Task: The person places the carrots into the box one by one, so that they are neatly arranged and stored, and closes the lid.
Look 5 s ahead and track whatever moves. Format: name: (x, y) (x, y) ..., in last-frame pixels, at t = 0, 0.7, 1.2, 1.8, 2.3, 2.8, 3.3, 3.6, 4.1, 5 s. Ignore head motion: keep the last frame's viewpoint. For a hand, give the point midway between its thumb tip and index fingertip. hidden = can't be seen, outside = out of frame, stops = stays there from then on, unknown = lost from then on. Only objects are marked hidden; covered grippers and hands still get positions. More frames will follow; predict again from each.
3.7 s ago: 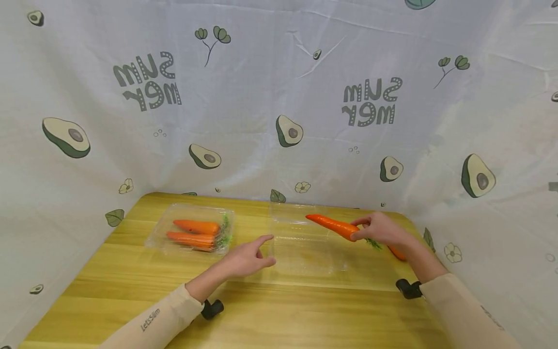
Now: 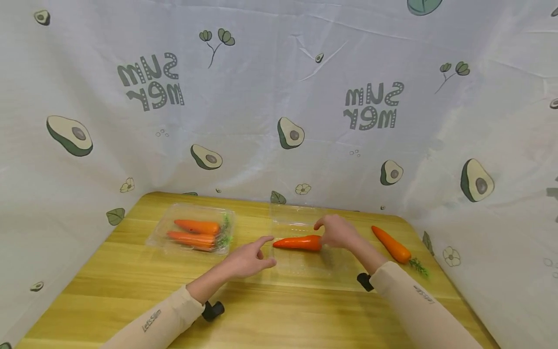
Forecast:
right hand: (328, 238) (343, 229) (356, 228) (375, 229) (391, 233) (399, 235) (407, 238) (411, 242) (412, 247) (413, 252)

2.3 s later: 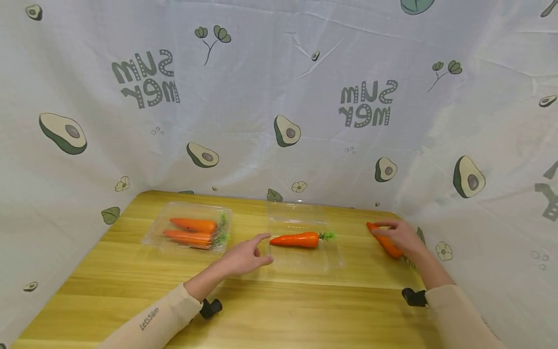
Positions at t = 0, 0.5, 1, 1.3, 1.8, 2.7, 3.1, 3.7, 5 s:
light orange carrot: (387, 242) (387, 242) (387, 242) (387, 242) (387, 242) (387, 241) (387, 241) (386, 242) (364, 225)
right hand: (386, 229) (394, 231) (402, 234) (405, 238) (406, 242) (407, 247) (408, 250) (408, 249) (387, 234)

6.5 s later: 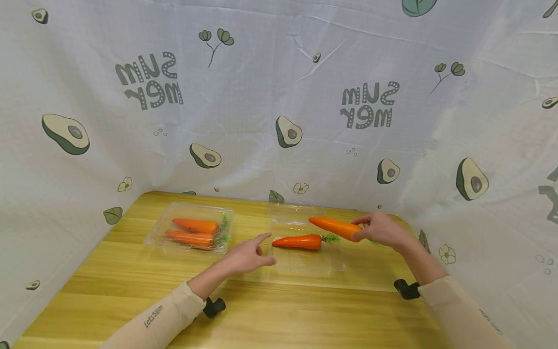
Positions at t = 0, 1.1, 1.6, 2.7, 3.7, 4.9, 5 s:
light orange carrot: (338, 228) (312, 239) (305, 246) (300, 255) stops
left hand: (284, 248) (284, 248) (284, 247) (284, 248) (285, 225) (282, 219) (282, 220)
right hand: (361, 234) (337, 241) (328, 247) (327, 257) (329, 236) (341, 224) (340, 224)

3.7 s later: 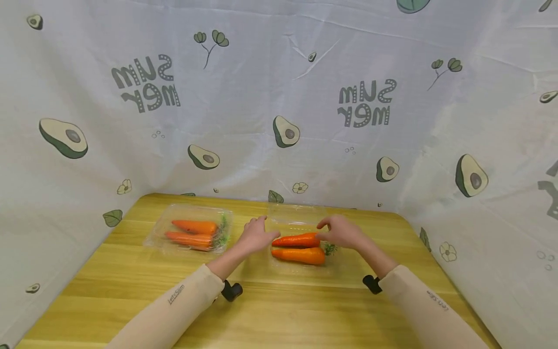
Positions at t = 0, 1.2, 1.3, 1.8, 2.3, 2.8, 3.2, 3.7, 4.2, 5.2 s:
clear plastic box with hinged lid: (303, 242) (303, 242) (303, 242) (303, 241) (303, 238) (303, 233) (304, 231) (304, 231) (304, 232) (305, 237)
left hand: (284, 225) (281, 219) (281, 219) (282, 218) (281, 216) (281, 211) (281, 206) (282, 201) (282, 201) (282, 211)
right hand: (327, 236) (340, 223) (339, 223) (338, 223) (340, 221) (344, 216) (346, 214) (347, 211) (349, 212) (351, 219)

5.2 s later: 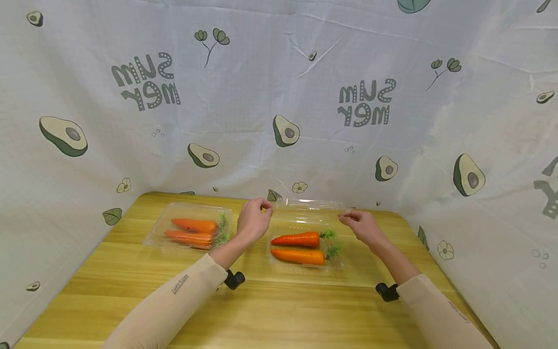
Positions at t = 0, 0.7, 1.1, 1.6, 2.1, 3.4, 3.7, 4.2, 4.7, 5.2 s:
left hand: (282, 209) (282, 220) (282, 227) (281, 234) (279, 237) (280, 253) (281, 261) (285, 264) (285, 265) unknown
right hand: (351, 218) (352, 224) (354, 232) (354, 238) (355, 242) (355, 256) (351, 262) stops

